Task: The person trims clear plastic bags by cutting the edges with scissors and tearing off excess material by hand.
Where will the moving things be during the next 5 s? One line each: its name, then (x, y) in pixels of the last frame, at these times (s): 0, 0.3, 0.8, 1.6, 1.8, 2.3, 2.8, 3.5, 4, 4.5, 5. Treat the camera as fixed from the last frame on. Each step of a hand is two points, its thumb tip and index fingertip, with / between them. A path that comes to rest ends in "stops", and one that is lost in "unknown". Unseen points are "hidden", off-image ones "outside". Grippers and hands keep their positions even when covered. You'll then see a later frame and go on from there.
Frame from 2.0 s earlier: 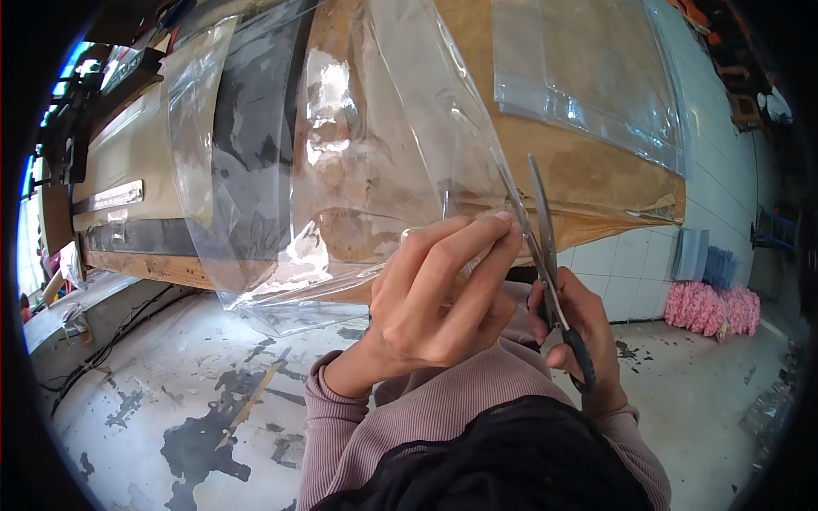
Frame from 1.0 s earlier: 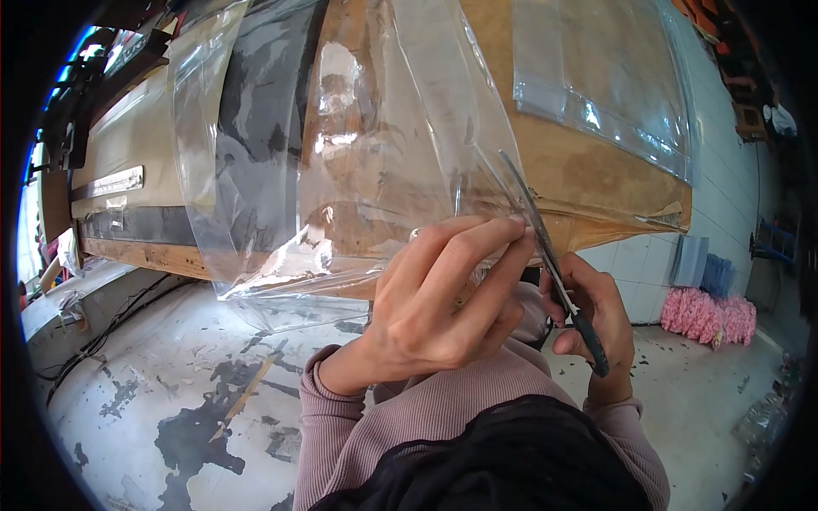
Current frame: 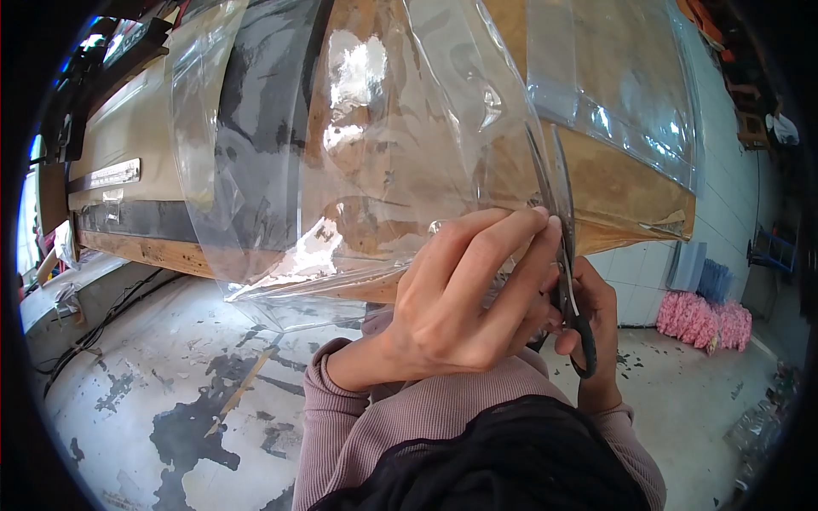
black-handled scissors: (565, 255) (564, 256) (565, 252) (587, 255) (626, 215) (605, 182) stops
clear plastic bag: (362, 147) (361, 148) (361, 147) (344, 139) (336, 131) (314, 133) (305, 141) (336, 150) (352, 145) (242, 228) hidden
left hand: (500, 287)/(550, 226) (499, 289)/(550, 227) (502, 287)/(552, 220) (491, 294)/(548, 229) (474, 305)/(529, 245) (448, 327)/(488, 300) (469, 322)/(472, 309) (456, 353)/(464, 356) (474, 334)/(461, 356) (375, 466)/(366, 479) unknown
right hand: (553, 357)/(545, 276) (558, 358)/(546, 278) (548, 349)/(546, 267) (555, 339)/(578, 262) (592, 279)/(638, 231) (543, 318)/(529, 302) (506, 308)/(504, 296) (770, 154)/(771, 152) (714, 226)/(716, 215) (484, 209)/(491, 141) unknown

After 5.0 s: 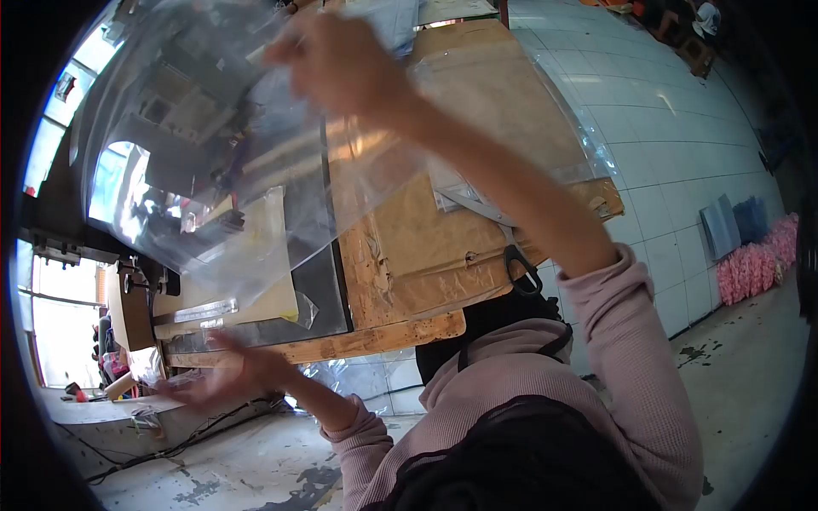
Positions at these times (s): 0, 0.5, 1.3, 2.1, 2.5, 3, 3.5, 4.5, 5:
clear plastic bag: (243, 147) (373, 89) (505, 64) (495, 96) (509, 101) stops
clear plastic bag: hidden (346, 45) (346, 45) (346, 45) (346, 45) (336, 46) (391, 230) (387, 258) (384, 248)
stack of clear plastic bags: (505, 115) (499, 125) (490, 105) (500, 104) (514, 108) stops
left hand: (203, 323)/(163, 368) (448, 204)/(436, 164) (400, 107)/(410, 109) (433, 140)/(427, 112) (411, 196)/(411, 168) (400, 200)/(400, 173) (455, 319)/(494, 311) (476, 337)/(448, 294) (475, 335)/(439, 334)
right hand: (274, 62)/(283, 64) (598, 83)/(592, 85) (459, 121)/(446, 88) (567, 104)/(581, 92) (491, 61)/(485, 40) (392, 27)/(378, 22) (470, 114)/(450, 111) (480, 320)/(473, 304) (470, 323)/(463, 281)

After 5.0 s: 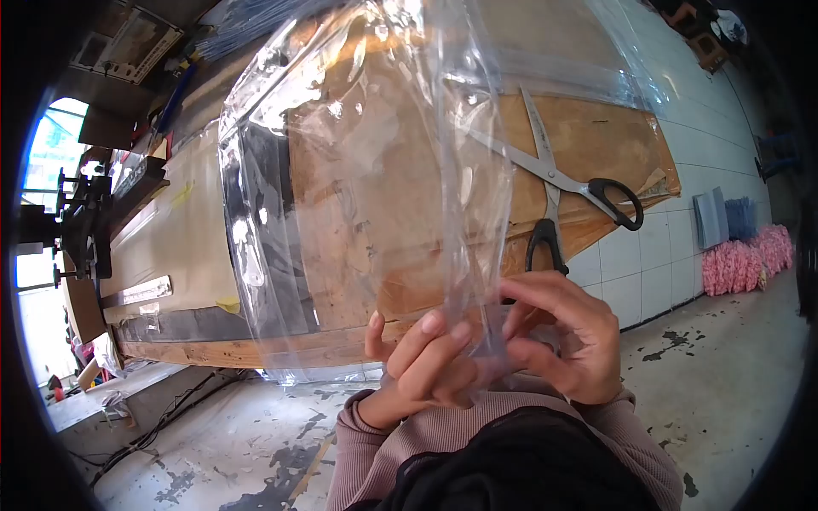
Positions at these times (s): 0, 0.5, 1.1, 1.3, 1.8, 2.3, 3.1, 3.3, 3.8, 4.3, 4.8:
black-handled scissors: (552, 176) (552, 176) (552, 176) (552, 176) (552, 176) (552, 176) (552, 176) (552, 176) (552, 176) (554, 289) (558, 313)
clear plastic bag: (364, 204) (371, 190) (368, 185) (368, 187) (370, 190) (380, 204) (387, 215) (391, 219) (360, 221) (348, 218) (352, 219)
left hand: (510, 354)/(458, 356) (535, 344)/(467, 342) (530, 355)/(479, 324) (525, 349)/(468, 333) (541, 347)/(473, 332) (542, 358)/(504, 318) (551, 350)/(511, 287) (549, 353)/(516, 287) (542, 333)/(482, 259) (522, 323)/(508, 280) (517, 317)/(520, 287)
right hand: (512, 345)/(508, 276) (530, 313)/(531, 293) (526, 318)/(530, 294) (524, 333)/(525, 291) (528, 336)/(538, 311) (543, 330)/(546, 309) (559, 331)/(569, 326) (590, 273)/(613, 242) (561, 275)/(597, 193) (583, 340)/(569, 277) (562, 388)/(546, 343)

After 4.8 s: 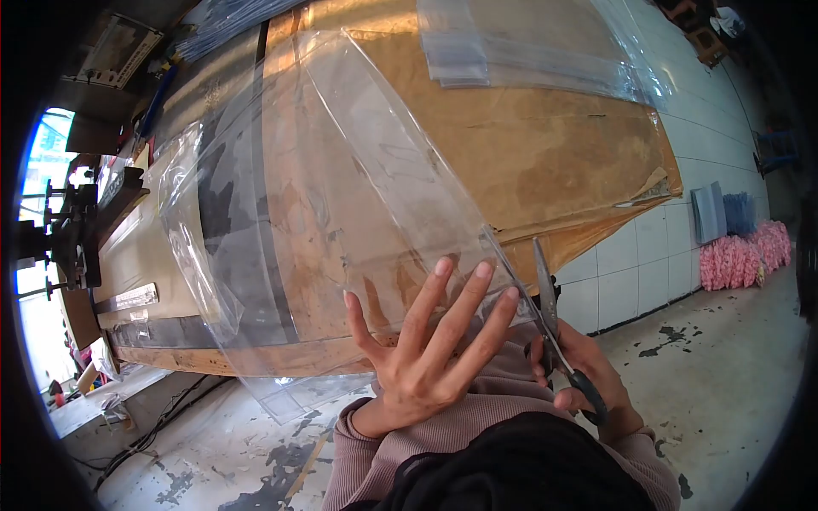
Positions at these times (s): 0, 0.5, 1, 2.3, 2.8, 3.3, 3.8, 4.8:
black-handled scissors: (546, 327) (541, 323) (536, 316) (527, 299) (529, 297) (532, 297) (534, 301) (537, 282)
left hand: (502, 328)/(505, 299) (496, 317)/(514, 299) (493, 314)/(514, 297) (496, 320)/(509, 299) (493, 324)/(509, 300) (440, 336)/(446, 308) (481, 358)/(524, 324) (502, 314)/(509, 267)
right hand: (548, 406)/(534, 354) (540, 403)/(532, 345) (534, 405)/(533, 341) (521, 389)/(532, 327) (523, 389)/(530, 327) (519, 392)/(523, 322) (549, 389)/(527, 336) (536, 384)/(538, 314)

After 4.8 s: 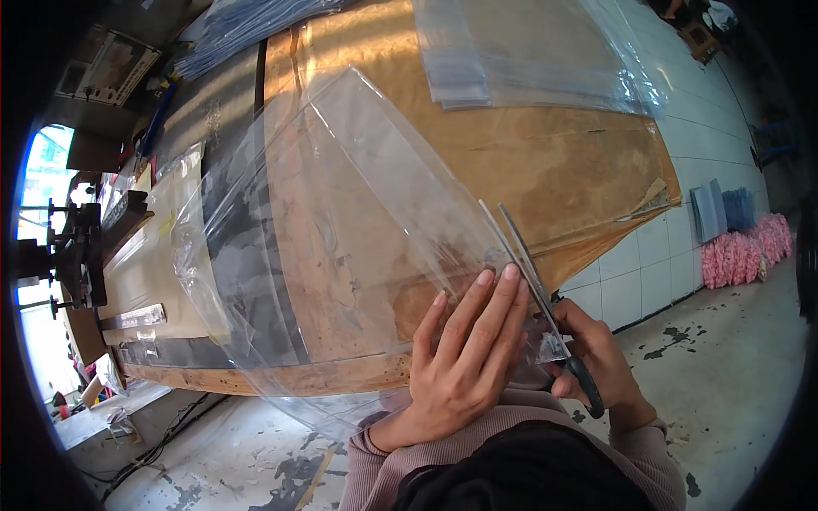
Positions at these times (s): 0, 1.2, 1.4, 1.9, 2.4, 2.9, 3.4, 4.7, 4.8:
left hand: (507, 332)/(513, 287) (498, 337)/(514, 288) (502, 336)/(517, 288) (499, 336)/(520, 287) (503, 338)/(522, 292) (516, 356)/(532, 308) (514, 311)/(509, 261) (505, 332)/(519, 277) (504, 332)/(519, 276)
right hand: (542, 398)/(542, 329) (550, 390)/(547, 308) (548, 386)/(546, 310) (551, 384)/(541, 294) (552, 379)/(546, 300) (556, 384)/(549, 310) (562, 387)/(560, 306) (547, 377)/(546, 293) (549, 376)/(549, 296)

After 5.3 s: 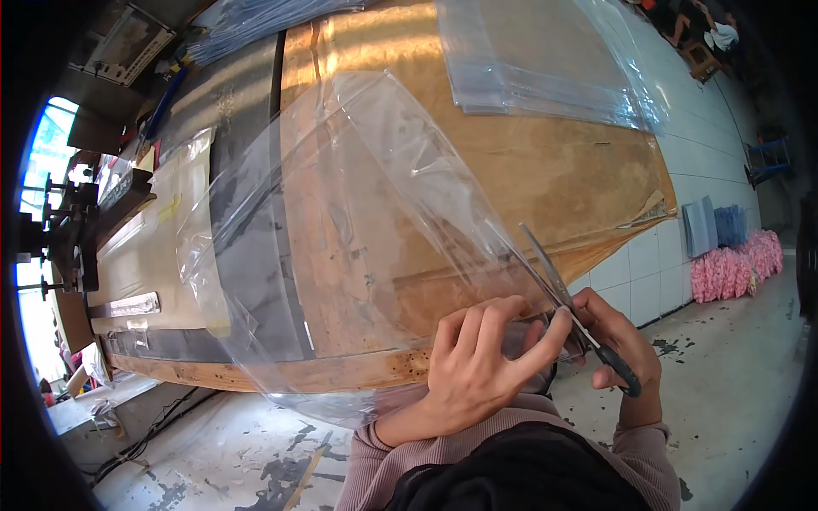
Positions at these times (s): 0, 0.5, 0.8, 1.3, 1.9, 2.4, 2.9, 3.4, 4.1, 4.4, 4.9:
black-handled scissors: (566, 307) (603, 256) (553, 173) (544, 166) stops
clear plastic bag: (355, 249) (353, 258) (327, 269) (317, 268) (308, 263) (309, 256) (303, 254) (299, 261) (302, 283) (313, 312) (388, 367)
left hand: (521, 343)/(560, 310) (504, 345)/(544, 324) (468, 366)/(487, 350) (472, 366)/(486, 360) (472, 375)/(481, 362) (459, 376)/(472, 387) (458, 401)/(462, 397) (458, 386)/(466, 400) (450, 455)/(467, 431) (386, 349)/(300, 210) (399, 293)/(408, 255)
right hand: (595, 393)/(564, 313) (588, 338)/(608, 260) (579, 239)/(596, 192) (510, 322)/(497, 304) (495, 268)/(493, 254) (481, 241)/(500, 204) (451, 273)/(441, 237) (460, 286)/(438, 251) (463, 304)/(472, 285) (458, 336)/(458, 332) (545, 333)/(556, 323)

